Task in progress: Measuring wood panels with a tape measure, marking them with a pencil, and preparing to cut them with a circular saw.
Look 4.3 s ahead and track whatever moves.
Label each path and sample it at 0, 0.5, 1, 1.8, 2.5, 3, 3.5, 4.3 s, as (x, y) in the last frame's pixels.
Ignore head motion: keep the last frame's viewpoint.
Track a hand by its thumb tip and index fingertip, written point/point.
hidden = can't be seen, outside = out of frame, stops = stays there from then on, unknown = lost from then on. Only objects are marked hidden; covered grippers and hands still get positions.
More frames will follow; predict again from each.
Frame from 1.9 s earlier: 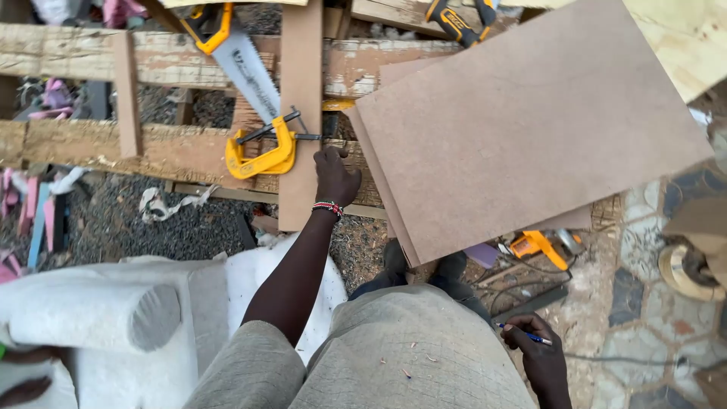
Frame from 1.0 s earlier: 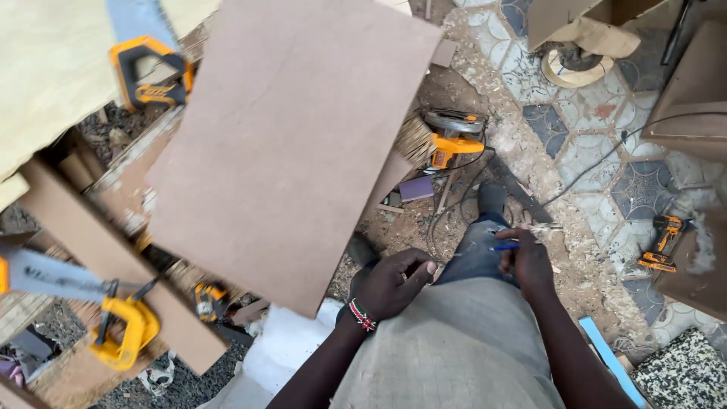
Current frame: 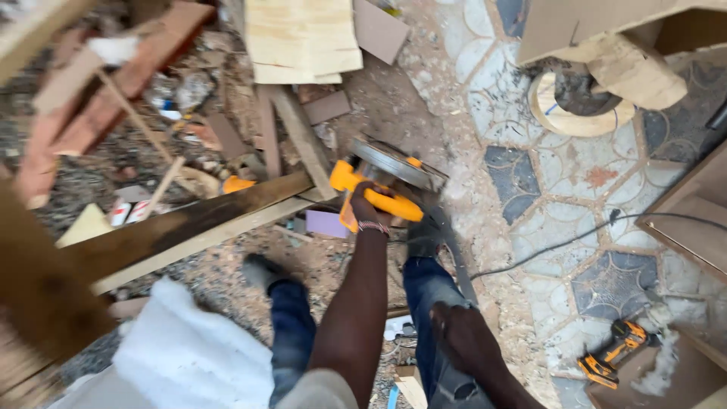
orange circular saw: (384, 184) (342, 273) (324, 360) (272, 370) (268, 362) (270, 376) outside outside
blue pencil: hidden hidden hidden hidden hidden (390, 303) (366, 254) hidden
left hand: (376, 184)/(374, 185) (335, 408)/(307, 337) outside outside outside outside outside outside
right hand: (432, 314)/(436, 321) (387, 315)/(370, 291) outside outside/(377, 383) (369, 404)/outside (362, 324)/(376, 320) (344, 278)/(356, 284) outside

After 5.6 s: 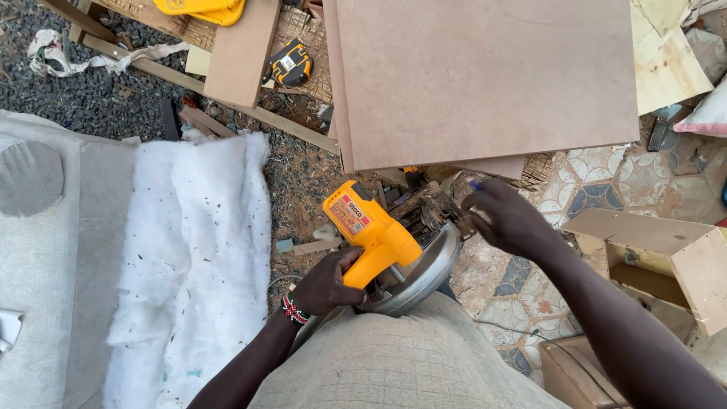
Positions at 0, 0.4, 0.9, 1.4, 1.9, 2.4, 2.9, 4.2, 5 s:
orange circular saw: (392, 248) (372, 244) (301, 255) (382, 291) (371, 292) (204, 338) (219, 401) (431, 284) (401, 212)
blue pencil: (476, 186) (604, 152) (584, 241) hidden hidden hidden hidden (537, 261) hidden
left hand: (371, 296)/(373, 270) (352, 289)/(361, 257) (287, 289)/(289, 288) (372, 357)/(368, 326) (355, 344)/(358, 309) outside/(187, 376) outside (426, 333)/(419, 297) (407, 238)/(413, 206)
right hand: (468, 219)/(465, 207) (571, 153)/(572, 151) (562, 251)/(555, 240) (526, 275)/(511, 273) (420, 325)/(403, 321) (404, 304)/(409, 305) (396, 310)/(400, 331) (539, 304)/(512, 273) (438, 200)/(423, 196)

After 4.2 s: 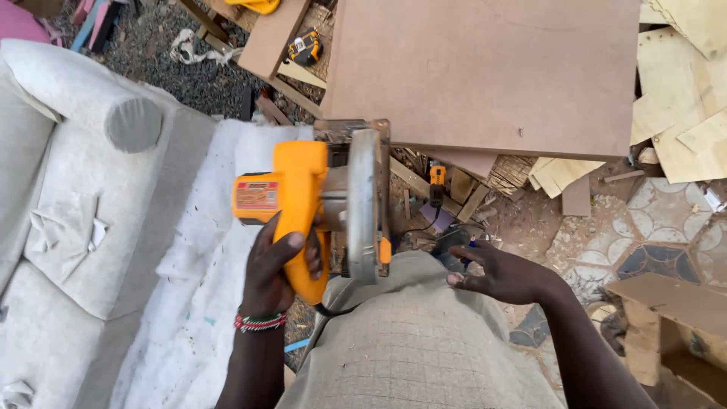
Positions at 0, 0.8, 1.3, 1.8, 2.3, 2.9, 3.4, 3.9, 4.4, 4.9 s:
orange circular saw: (324, 207) (344, 162) (346, 157) (346, 148) (344, 146) (344, 146) (342, 155) (339, 122) (341, 140) (339, 138)
blue pencil: (471, 244) hidden hidden hidden hidden hidden hidden (460, 147) (543, 146) (532, 98)
left hand: (299, 239)/(317, 220) (310, 159)/(337, 146) (317, 151)/(342, 154) (320, 123)/(336, 161) (323, 124)/(333, 164) (320, 135)/(340, 148) (326, 133)/(333, 167) (324, 134)/(328, 165) (326, 154)/(333, 173) (334, 153)/(334, 181)
right hand: (456, 281)/(451, 255) (392, 168)/(396, 174) (396, 168)/(389, 183) (398, 168)/(391, 188) (393, 164)/(396, 191) (393, 161)/(394, 187) (416, 188)/(413, 177) (457, 155)/(450, 140) (529, 124)/(526, 129) (509, 124)/(514, 128)

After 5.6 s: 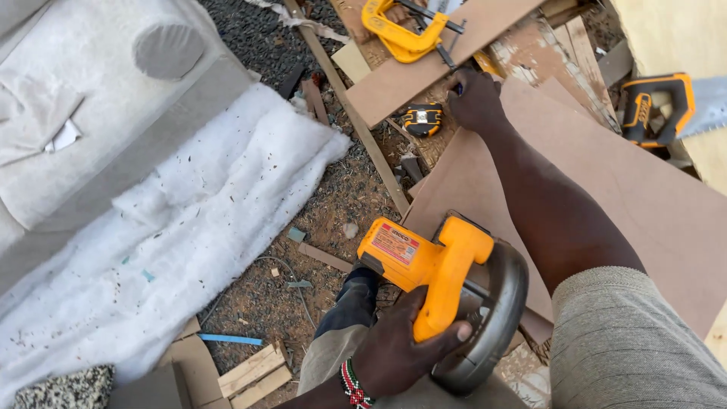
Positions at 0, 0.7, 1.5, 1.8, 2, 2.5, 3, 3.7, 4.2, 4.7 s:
orange circular saw: (449, 284) (448, 284) (444, 291) (432, 282) (427, 280) (425, 276) (428, 276) (397, 269) (265, 222) (374, 63)
yellow and black tape measure: (423, 119) (423, 119) (423, 119) (423, 119) (423, 119) (423, 119) (423, 119) (423, 119) (414, 118) (546, 299)
blue pencil: (598, 246) (578, 180) (562, 297) (519, 298) (505, 308) (496, 316) (500, 320) (527, 286) (436, 101) (562, 321)
left hand: (467, 326)/(462, 307) (466, 319)/(447, 303) (451, 305)/(436, 316) (452, 304)/(437, 316) (448, 302)/(433, 309) (437, 301)/(430, 300) (439, 300)/(436, 298) (398, 311)/(392, 293) (260, 256)/(262, 234) (358, 84)/(373, 66)
right hand: (450, 93)/(446, 91) (559, 171)/(550, 167) (556, 284)/(528, 268) (512, 295)/(510, 286) (496, 301)/(500, 273) (483, 310)/(506, 275) (485, 314)/(504, 280) (519, 268)/(510, 260) (419, 130)/(426, 95) (520, 309)/(562, 290)

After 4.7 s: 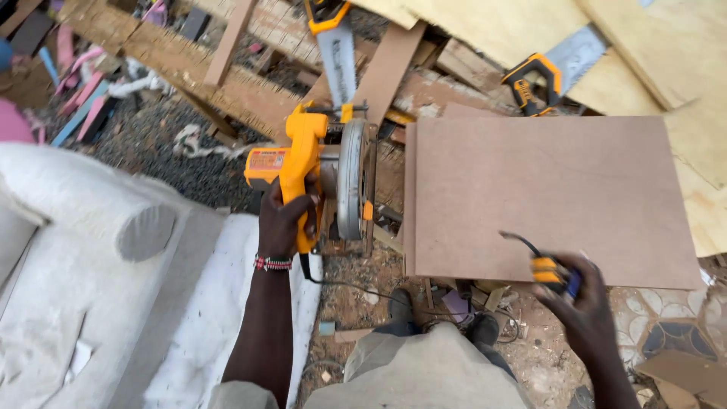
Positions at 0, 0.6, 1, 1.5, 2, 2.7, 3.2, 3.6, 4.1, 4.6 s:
orange circular saw: (318, 176) (353, 126) (350, 125) (384, 160) stops
yellow and black tape measure: (551, 273) (608, 380) (557, 328) (499, 339) (582, 351) (396, 288) (388, 295) (396, 291) stops
blue pencil: (574, 284) (632, 397) (576, 362) (521, 303) (616, 343) (719, 286) (724, 289) (582, 265) (516, 286) (531, 286)
left hand: (315, 199)/(318, 179) (352, 137)/(353, 126) (336, 134)/(325, 121) (529, 328)/(533, 292) (629, 370)/(589, 335) (429, 266)/(404, 271) (419, 271)/(402, 275) (422, 269)/(403, 275) stops
right hand: (537, 293)/(558, 259) (611, 394)/(627, 368) (542, 351)/(561, 318) (519, 347)/(509, 323) (602, 361)/(588, 338) (696, 275)/(697, 270) (715, 276)/(706, 266) (564, 258)/(574, 250) (497, 279)/(494, 272) (510, 281)/(516, 274)

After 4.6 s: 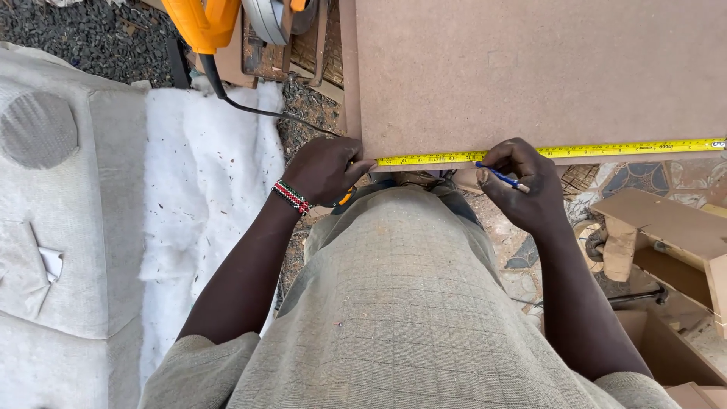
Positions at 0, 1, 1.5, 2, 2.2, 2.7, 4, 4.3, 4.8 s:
blue pencil: (503, 178) (478, 187) stops
right hand: (479, 173)/(487, 163) (458, 175)/(470, 171) stops

